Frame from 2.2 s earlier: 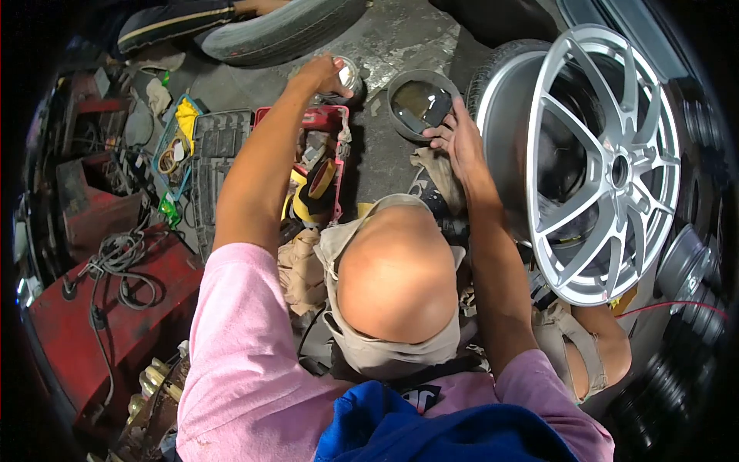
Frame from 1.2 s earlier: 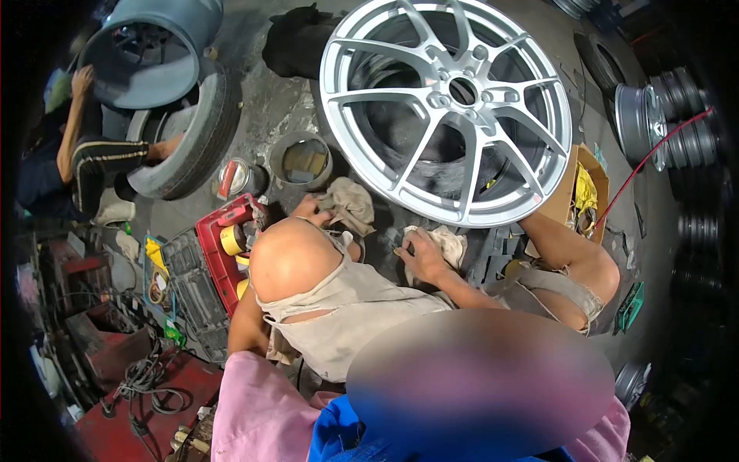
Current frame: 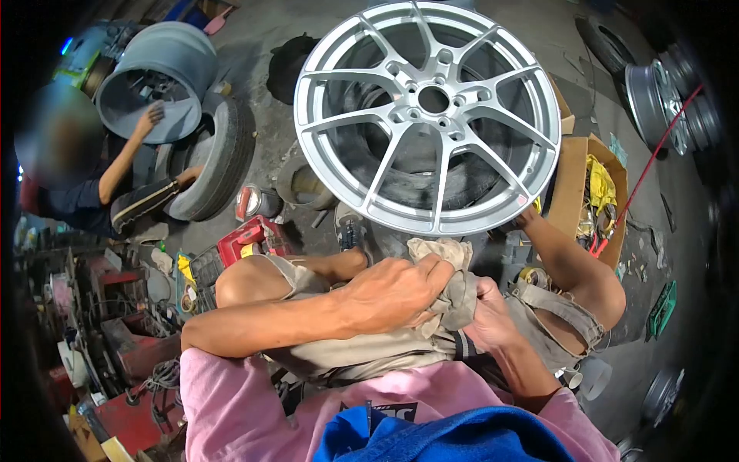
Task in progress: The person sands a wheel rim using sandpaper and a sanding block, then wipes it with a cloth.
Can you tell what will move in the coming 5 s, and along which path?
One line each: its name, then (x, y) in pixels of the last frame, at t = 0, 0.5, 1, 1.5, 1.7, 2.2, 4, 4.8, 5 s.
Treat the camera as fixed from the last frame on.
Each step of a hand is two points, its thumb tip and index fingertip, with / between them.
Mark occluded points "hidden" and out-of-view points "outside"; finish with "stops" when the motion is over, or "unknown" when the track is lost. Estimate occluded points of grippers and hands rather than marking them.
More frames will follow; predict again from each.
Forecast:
silver alloy wheel rim: (430, 113) (430, 113) (430, 113) (429, 115) (424, 96) (418, 98) (428, 112) (424, 109) (422, 108)
beige wiping cloth: (453, 300) (375, 245) (356, 115) (357, 128) (385, 133) (348, 76) hidden hidden hidden
dark sanding block with sandpaper: hidden (490, 269) (556, 187) (565, 144) (560, 100) (558, 155) (374, 182) (337, 160) (335, 156)
left hand: (430, 315)/(438, 270) (379, 238)/(381, 223) (375, 107)/(344, 114) (363, 98)/(338, 120) (385, 107)/(363, 134) (354, 70)/(330, 77) (313, 54)/(298, 69) stops
right hand: (450, 291)/(441, 292) (496, 268)/(491, 265) (561, 172)/(551, 178) (573, 120)/(558, 152) (560, 69)/(550, 95) (568, 119)/(544, 147) (378, 192)/(375, 182) (347, 164)/(336, 157) (343, 163)/(336, 157)

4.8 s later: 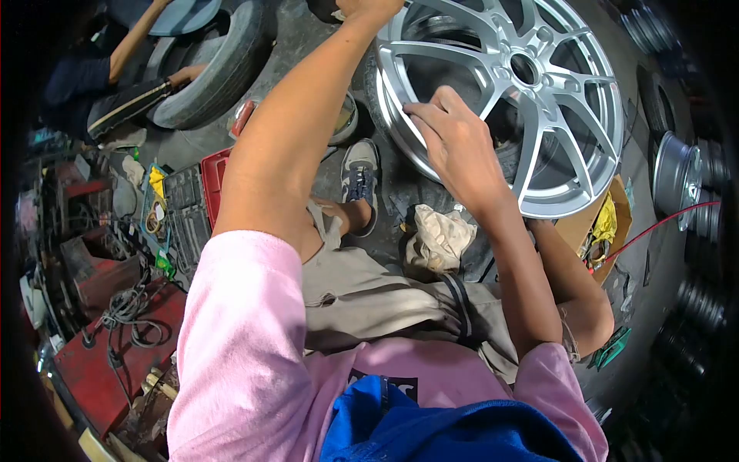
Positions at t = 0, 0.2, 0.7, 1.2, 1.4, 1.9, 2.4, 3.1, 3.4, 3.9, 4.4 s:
beige wiping cloth: hidden hidden hidden hidden hidden hidden hidden hidden hidden (396, 30) (426, 269)
dark sanding block with sandpaper: (413, 112) (412, 105) (414, 110) (412, 108) (412, 98) (415, 110) (412, 103) (414, 109) (415, 106) (499, 80) (439, 95)
left hand: outside outside outside outside outside outside outside outside outside (385, 58)/(407, 38) (389, 271)/(390, 260)
right hand: (425, 122)/(413, 107) (421, 118)/(412, 106) (423, 120)/(415, 108) (421, 116)/(415, 104) (418, 110)/(411, 97) (425, 118)/(415, 107) (422, 115)/(412, 104) (423, 119)/(415, 109) (425, 117)/(416, 106) (505, 77)/(492, 74) (428, 96)/(430, 86)

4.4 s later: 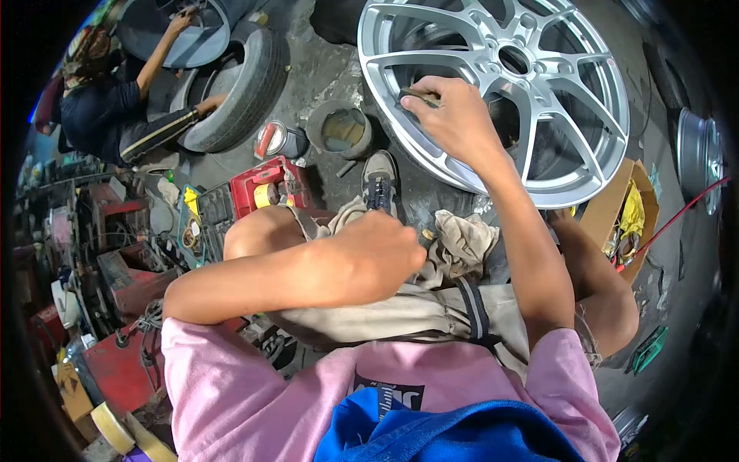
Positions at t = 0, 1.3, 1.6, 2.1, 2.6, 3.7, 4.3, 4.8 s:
beige wiping cloth: (421, 263) (348, 199) (350, 200) (350, 194) (366, 58) (363, 155) (348, 159) (350, 164)
dark sanding block with sandpaper: (420, 98) (408, 100) (409, 103) (396, 85) (500, 148) (442, 172) (430, 163) (440, 171)
left hand: (385, 266)/(387, 256) (372, 189)/(349, 189) (371, 189)/(351, 181) (371, 185)/(353, 174) (353, 99)/(368, 70) (357, 141)/(386, 98) (351, 134)/(374, 87) (354, 139)/(370, 91)
right hand: (408, 101)/(412, 91) (398, 111)/(418, 110) (399, 113)/(420, 111) (389, 100)/(410, 95) (487, 131)/(493, 141) (455, 196)/(448, 171) (452, 193)/(436, 164) (455, 197)/(440, 167)

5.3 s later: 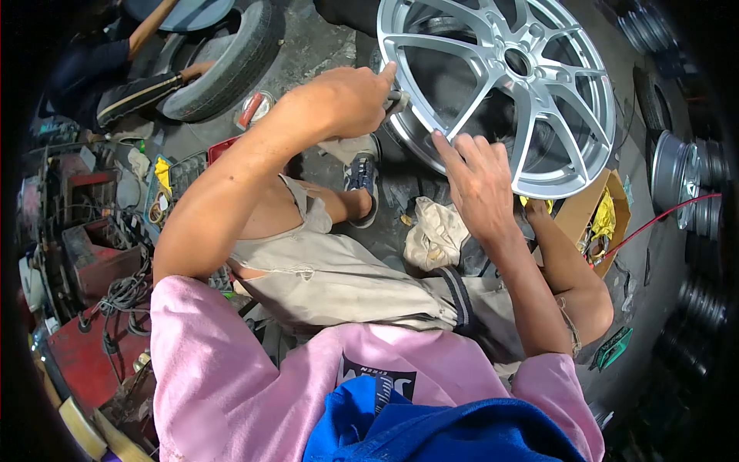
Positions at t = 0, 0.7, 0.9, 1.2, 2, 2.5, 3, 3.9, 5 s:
beige wiping cloth: (360, 134) (360, 137) (362, 138) (361, 137) (360, 138) (359, 139) (360, 139) (361, 138) (369, 103)
dark sanding block with sandpaper: (441, 137) (448, 148) (456, 136) (452, 141) (442, 142) (450, 148) (445, 145) (435, 135) (440, 139)
left hand: (368, 108)/(384, 66) (367, 110)/(386, 65) (370, 112)/(387, 67) (367, 111)/(384, 66) (369, 112)/(385, 66) (370, 112)/(386, 66) (371, 112)/(386, 66) (372, 112)/(388, 65) (382, 73)/(392, 41)
right hand: (455, 170)/(444, 139) (464, 171)/(455, 142) (471, 164)/(460, 136) (467, 168)/(453, 138) (459, 169)/(445, 140) (465, 170)/(451, 143) (465, 169)/(450, 144) (454, 166)/(441, 137) (459, 170)/(446, 139)

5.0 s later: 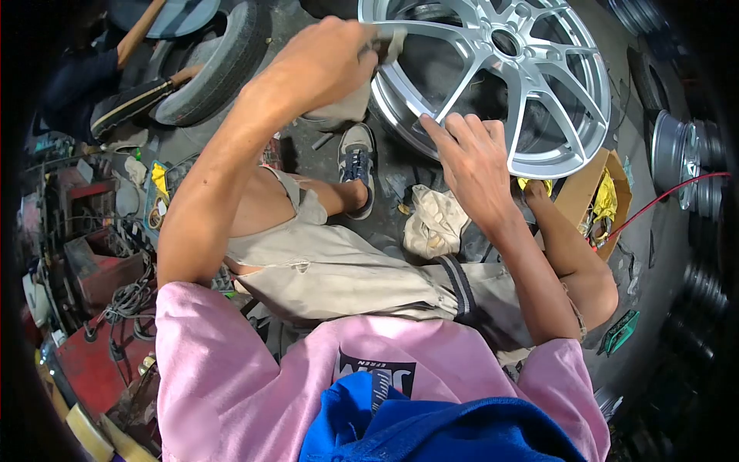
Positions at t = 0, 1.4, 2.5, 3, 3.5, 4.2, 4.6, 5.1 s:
beige wiping cloth: (352, 90) (367, 69) (411, 114) (402, 59) (495, 133) (437, 25) (427, 29) (448, 80)
dark sanding block with sandpaper: (427, 121) (428, 121) (601, 132) (640, 171) (607, 191) (574, 177) (570, 158) (602, 93)
left hand: (362, 59)/(371, 28) (364, 95)/(390, 50) (401, 151)/(443, 98) (376, 102)/(411, 61) (500, 71)/(518, 64) outside (468, 4)/outside (446, 39)/(413, 22)
right hand: (448, 153)/(433, 122) (451, 151)/(430, 120) (595, 137)/(593, 122) (638, 175)/(638, 173) (606, 193)/(608, 185) (579, 169)/(569, 170) (576, 151)/(565, 155) (603, 88)/(600, 93)

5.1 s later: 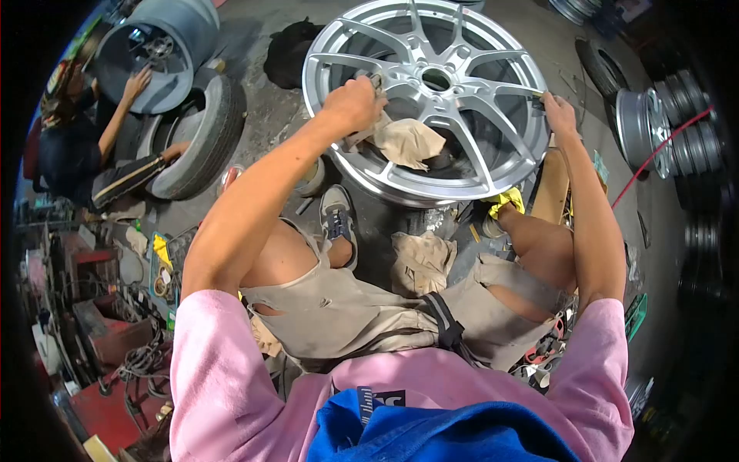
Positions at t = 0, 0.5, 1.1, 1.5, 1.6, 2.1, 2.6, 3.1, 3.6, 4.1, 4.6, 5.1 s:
beige wiping cloth: (395, 135) (333, 86) (292, 71) (305, 88) (315, 103) stops
dark sanding block with sandpaper: (544, 100) (550, 110) (354, 161) (328, 142) (336, 156) (326, 145) (327, 154) (361, 122) (345, 139) (339, 137) (346, 149) (332, 137)
left hand: (386, 98)/(357, 89) (326, 18)/(308, 13) (299, 36)/(281, 41) (327, 44)/(304, 54) (327, 43)/(306, 55) (328, 44)/(311, 51) (325, 44)/(312, 55) (327, 44)/(314, 51) stops
right hand: (543, 96)/(543, 101) (540, 112)/(541, 108) (369, 187)/(347, 165) (349, 172)/(332, 152) (356, 179)/(338, 158) (346, 172)/(331, 154) (347, 175)/(329, 158) (353, 126)/(356, 118) (330, 146)/(345, 143) (329, 145)/(343, 140) (335, 149)/(345, 143) (326, 145)/(338, 139)

